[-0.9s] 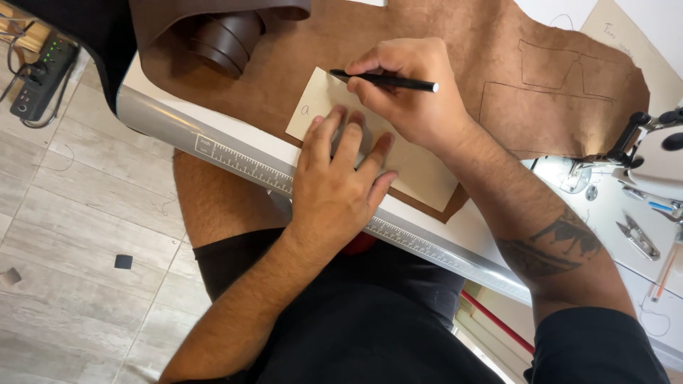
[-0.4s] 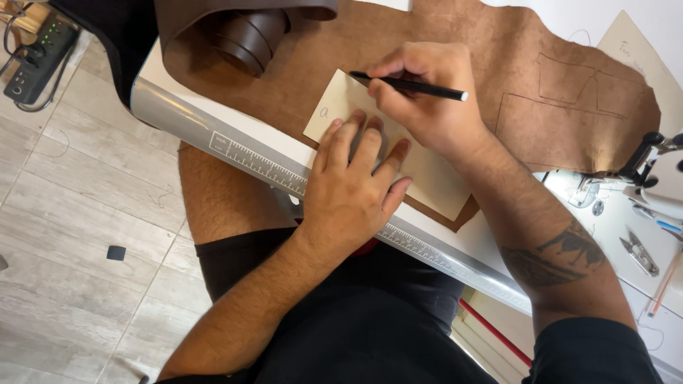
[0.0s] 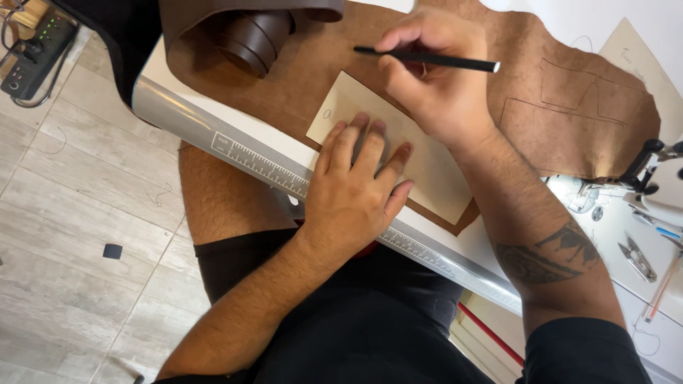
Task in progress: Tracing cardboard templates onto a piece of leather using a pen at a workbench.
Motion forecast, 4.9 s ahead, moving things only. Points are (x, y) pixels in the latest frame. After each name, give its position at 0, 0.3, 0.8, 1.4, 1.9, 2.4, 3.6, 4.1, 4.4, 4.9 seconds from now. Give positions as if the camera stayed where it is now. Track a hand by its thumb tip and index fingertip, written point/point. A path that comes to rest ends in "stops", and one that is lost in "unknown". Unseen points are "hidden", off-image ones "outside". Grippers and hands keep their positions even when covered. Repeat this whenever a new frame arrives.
black pen with white end: (427, 59) (394, 26) (389, 26) (381, 33) (365, 54) (355, 74) (350, 98) (484, 204) (456, 220) (428, 212)
left hand: (415, 180)/(407, 144) (413, 180)/(405, 145) (412, 180)/(404, 146) (413, 185)/(401, 146) (410, 202)/(402, 145) (407, 200)/(400, 147) (404, 198)/(396, 153) (377, 162)/(387, 146) (376, 138)/(363, 141) (359, 137)/(354, 142)
right hand: (383, 52)/(379, 50) (364, 35)/(365, 43) (361, 38)/(361, 50) (346, 56)/(346, 71) (318, 93)/(322, 100) (315, 104)/(317, 110) (318, 117)/(319, 130) (440, 190)/(438, 189) (419, 204)/(423, 208) (390, 192)/(394, 197)

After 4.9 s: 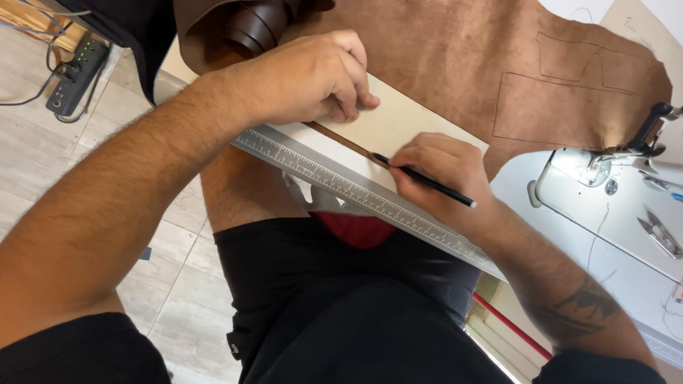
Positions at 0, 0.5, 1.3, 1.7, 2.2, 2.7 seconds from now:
black pen with white end: (424, 179) (374, 160) (370, 157) (449, 165) (422, 159) (443, 172)
left hand: (358, 117)/(353, 122) (364, 115)/(346, 120) (359, 116)/(345, 122) (353, 117)/(343, 125) (371, 122)/(354, 128) (382, 127)/(370, 130)
right hand: (387, 163)/(390, 166) (343, 148)/(343, 144) (341, 146)/(339, 144) (406, 156)/(405, 156) (389, 157)/(390, 156) (409, 168)/(409, 167)

